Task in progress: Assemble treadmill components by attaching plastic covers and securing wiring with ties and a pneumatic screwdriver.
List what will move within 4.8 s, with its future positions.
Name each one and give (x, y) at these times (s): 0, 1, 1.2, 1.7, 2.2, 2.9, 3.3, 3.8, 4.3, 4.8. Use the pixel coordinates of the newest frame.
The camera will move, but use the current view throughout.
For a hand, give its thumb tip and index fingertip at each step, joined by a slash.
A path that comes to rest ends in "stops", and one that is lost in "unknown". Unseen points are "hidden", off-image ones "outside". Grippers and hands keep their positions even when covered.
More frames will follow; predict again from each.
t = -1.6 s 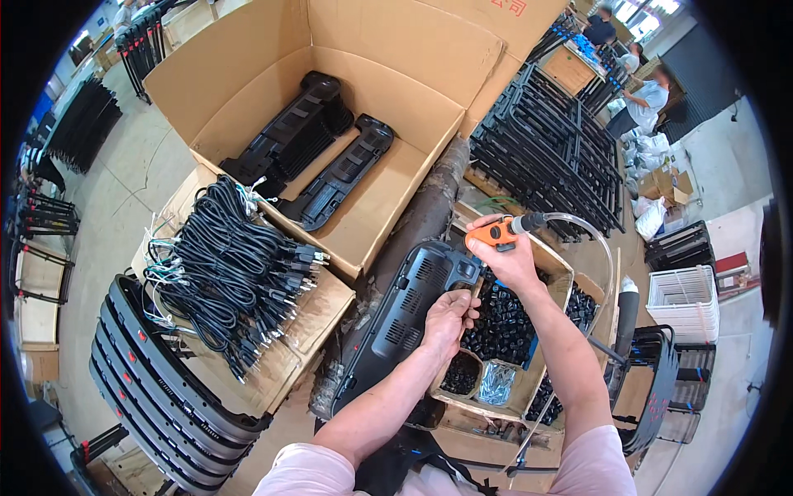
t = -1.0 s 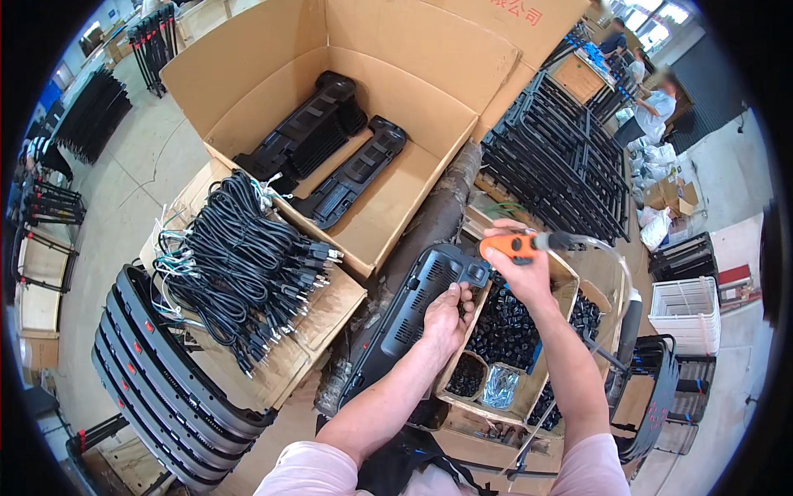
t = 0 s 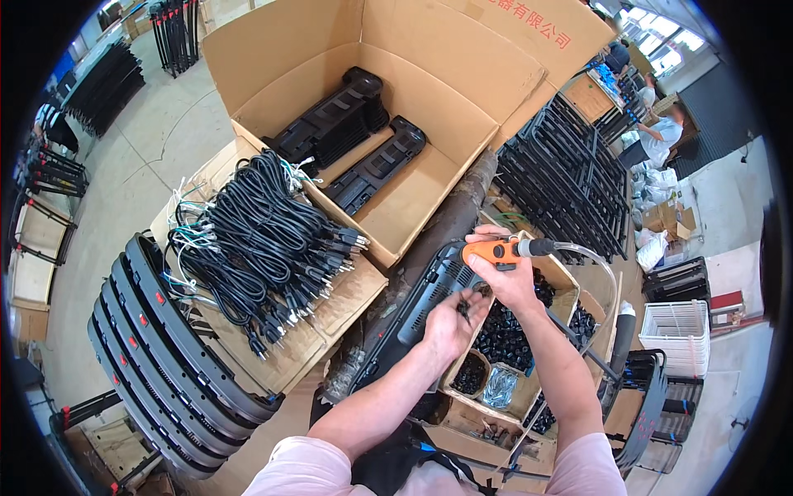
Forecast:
orange pneumatic screwdriver: (493, 252) (475, 244) (479, 237) (567, 425) (560, 492) (556, 435) (553, 399) (530, 351) stops
handful of small black screws: (463, 308) (442, 376) (432, 386) (425, 408) hidden hidden hidden hidden hidden hidden
small black plastic knob: hidden hidden hidden hidden hidden hidden hidden (480, 375) (467, 390) (462, 400)
left hand: (457, 291)/(470, 292) (439, 359)/(453, 359) (432, 364)/(444, 366) (434, 394)/(440, 397) (445, 397)/(434, 398) (484, 320)/(488, 303) (486, 316)/(486, 306) (482, 371)/(486, 365) (466, 390)/(470, 385) (458, 400)/(462, 394)
right hand: (473, 260)/(481, 232) (455, 255)/(461, 238) (457, 251)/(466, 229) (552, 423)/(572, 398) (560, 490)/(574, 476) (549, 433)/(559, 419) (548, 396)/(556, 383) (501, 365)/(501, 363) (490, 382)/(489, 381) (484, 405)/(481, 398)

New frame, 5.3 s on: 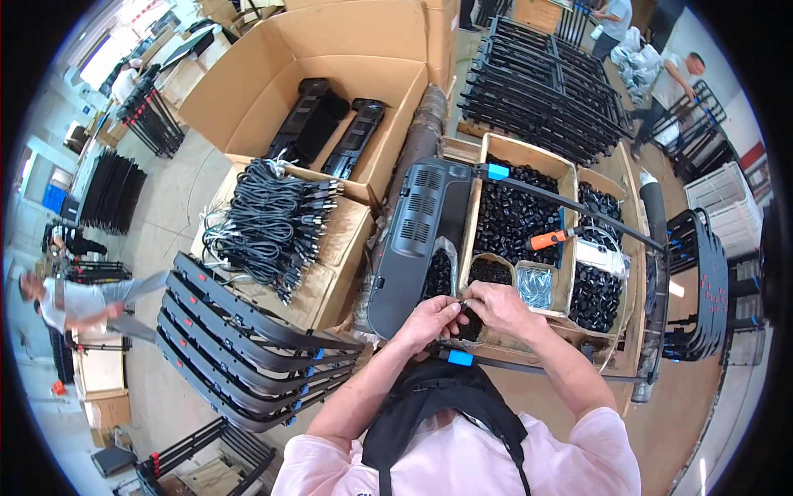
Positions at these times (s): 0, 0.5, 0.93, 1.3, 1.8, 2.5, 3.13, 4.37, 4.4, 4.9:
small black plastic knob: (461, 304) (437, 303) (412, 295) (424, 305) (535, 318) (555, 257) hidden hidden hidden hidden
silver bolt: (468, 301) (442, 298) (410, 279) hidden hidden hidden hidden hidden hidden hidden
left hand: (458, 307)/(464, 310) (430, 303)/(439, 310) (401, 314)/(412, 318) (410, 319)/(422, 328) (498, 292)/(499, 295) (483, 334)/(481, 324) (463, 331)/(463, 323) (477, 351)/(477, 344) (476, 352)/(476, 345) (468, 363)/(475, 352)
right hand: (474, 302)/(474, 300) (448, 303)/(445, 293) (413, 303)/(412, 288) (428, 314)/(431, 299) (531, 325)/(539, 317) (553, 261)/(557, 254) (552, 241)/(556, 229) (567, 253)/(566, 247) (559, 248)/(558, 241) (556, 259)/(558, 255)

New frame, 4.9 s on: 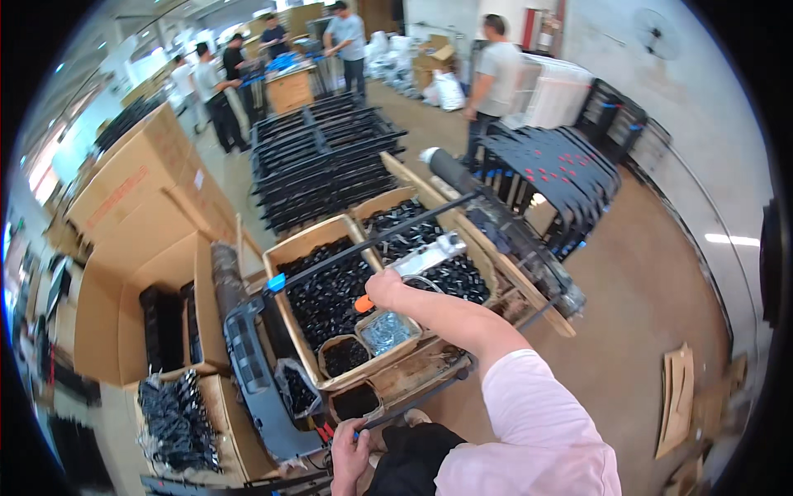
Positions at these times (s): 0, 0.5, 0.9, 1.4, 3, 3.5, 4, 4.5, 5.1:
orange pneumatic screwdriver: (365, 303) (485, 430) (461, 418) (410, 384) (416, 380) stops
treadmill frame with vented black cover: (258, 384) (255, 385) (265, 392) (259, 376) (122, 459) hidden outside outside outside
left hand: (367, 434)/(365, 423) (371, 418)/(370, 410) (381, 417)/(378, 410) (365, 449)/(365, 449) outside unknown
right hand: (382, 299)/(384, 294) (477, 452)/(488, 430) (461, 434)/(476, 425) (426, 394)/(426, 380) (250, 136)/(280, 134) outside outside outside outside

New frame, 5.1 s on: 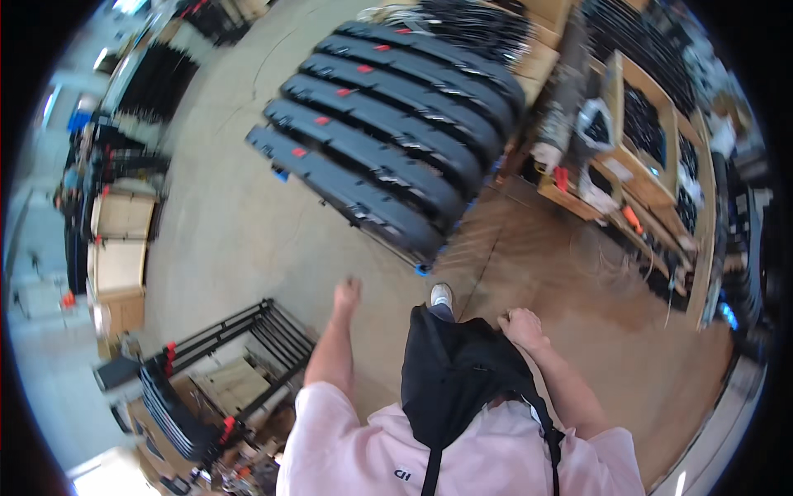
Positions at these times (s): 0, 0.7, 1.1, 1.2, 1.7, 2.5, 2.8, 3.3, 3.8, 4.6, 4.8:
left hand: (358, 279)/(354, 278) (457, 342)/(452, 337) (534, 323)/(525, 318) (550, 322)/(541, 314) (603, 322)/(594, 320) (702, 367)/(701, 360) (717, 351)/(715, 346) (744, 346)/(745, 329) (748, 309)/(743, 302) (750, 312)/(748, 302) (749, 317)/(747, 306)
right hand: (502, 320)/(507, 317) (567, 371)/(568, 367) (578, 388)/(576, 390) (578, 392)/(574, 393) (613, 407)/(608, 406) (665, 415)/(661, 414) (716, 367)/(712, 365) (760, 269)/(753, 266) (756, 245)/(753, 246) stops

